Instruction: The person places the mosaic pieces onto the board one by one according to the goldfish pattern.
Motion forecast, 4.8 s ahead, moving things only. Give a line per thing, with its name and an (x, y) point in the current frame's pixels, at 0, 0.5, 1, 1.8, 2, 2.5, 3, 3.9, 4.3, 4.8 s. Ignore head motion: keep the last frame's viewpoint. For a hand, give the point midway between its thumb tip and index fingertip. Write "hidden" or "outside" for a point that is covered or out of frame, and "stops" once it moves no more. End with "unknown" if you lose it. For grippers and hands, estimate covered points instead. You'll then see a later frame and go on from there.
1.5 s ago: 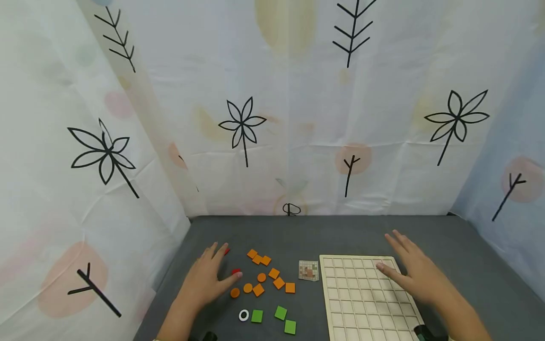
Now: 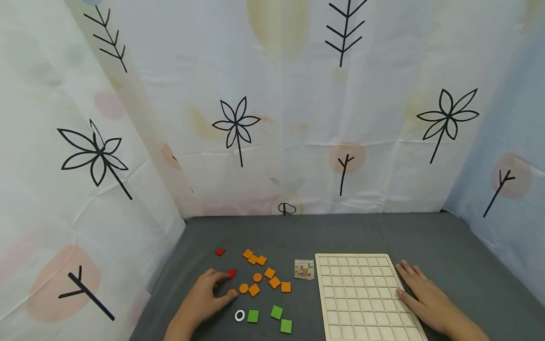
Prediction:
orange round mosaic piece: (231, 293) (231, 293) (231, 293) (262, 277) (277, 278) (308, 277) (326, 277) stops
left hand: (234, 290) (234, 296) (235, 298) (265, 281) (280, 281) (312, 281) (330, 279) (314, 277) (308, 274) (330, 280)

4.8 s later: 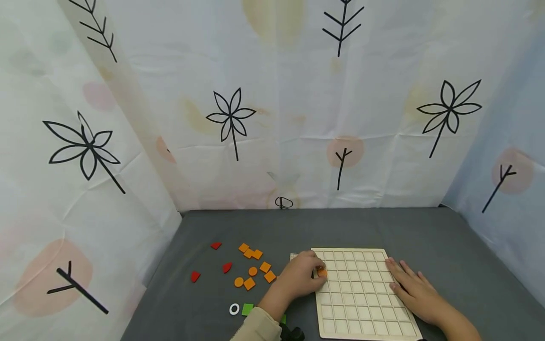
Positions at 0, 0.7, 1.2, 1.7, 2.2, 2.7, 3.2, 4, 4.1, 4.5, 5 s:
orange round mosaic piece: (238, 281) (238, 281) (238, 281) (238, 281) (238, 281) (238, 281) (244, 276) (324, 294) stops
left hand: (325, 275) (326, 277) (313, 275) (258, 268) (243, 280) (243, 284) (249, 279) (329, 298) (331, 301) stops

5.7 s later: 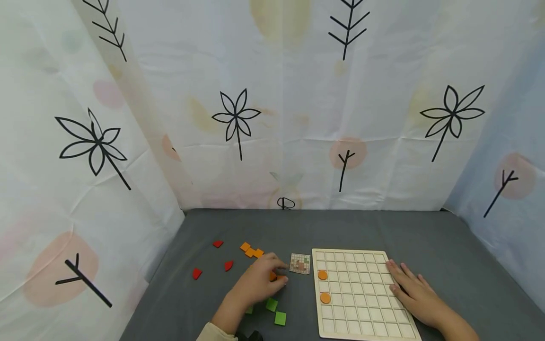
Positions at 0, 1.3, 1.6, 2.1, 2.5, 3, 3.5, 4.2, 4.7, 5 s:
orange round mosaic piece: hidden (254, 268) (254, 268) (272, 266) (326, 294) (340, 309) stops
left hand: (287, 277) (255, 273) (255, 272) (275, 270) (328, 297) (342, 314) (342, 317) (339, 315) (292, 279) (250, 263)

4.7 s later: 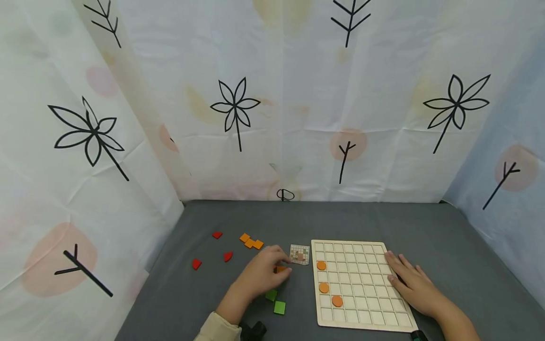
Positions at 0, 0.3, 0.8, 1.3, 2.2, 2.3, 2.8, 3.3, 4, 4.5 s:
red quarter-circle mosaic piece: (227, 257) (228, 256) (228, 254) (229, 255) (231, 254) (231, 254) (232, 255) (235, 253) (304, 261) (344, 288)
left hand: (291, 270) (250, 254) (230, 257) (228, 259) (232, 258) (232, 258) (231, 258) (234, 258) (305, 266) (347, 293)

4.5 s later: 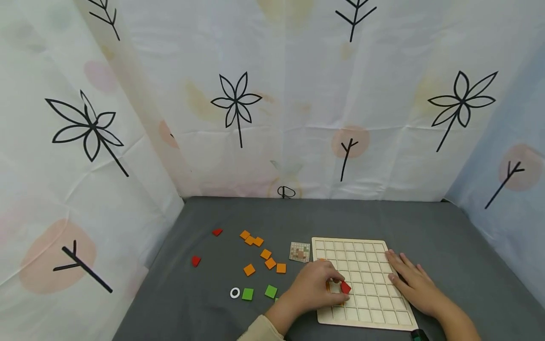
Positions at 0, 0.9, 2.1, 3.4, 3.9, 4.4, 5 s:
red quarter-circle mosaic piece: (345, 287) (347, 297) stops
left hand: (347, 292) (346, 301) (346, 299) (349, 297) (311, 271) (243, 269) (234, 292)

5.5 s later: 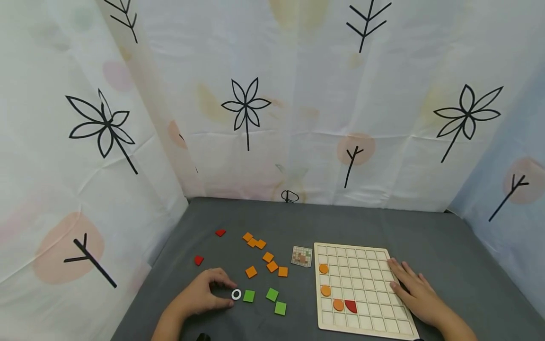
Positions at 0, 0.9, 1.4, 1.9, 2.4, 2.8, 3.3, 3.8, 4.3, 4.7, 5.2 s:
white and black eye mosaic piece: (236, 295) (235, 292) (272, 270) (343, 281) (350, 289) (348, 293) stops
left hand: (234, 299) (236, 296) (273, 275) (344, 285) (352, 293) (351, 295) (351, 292) (314, 268) (238, 242) (215, 244) (243, 264)

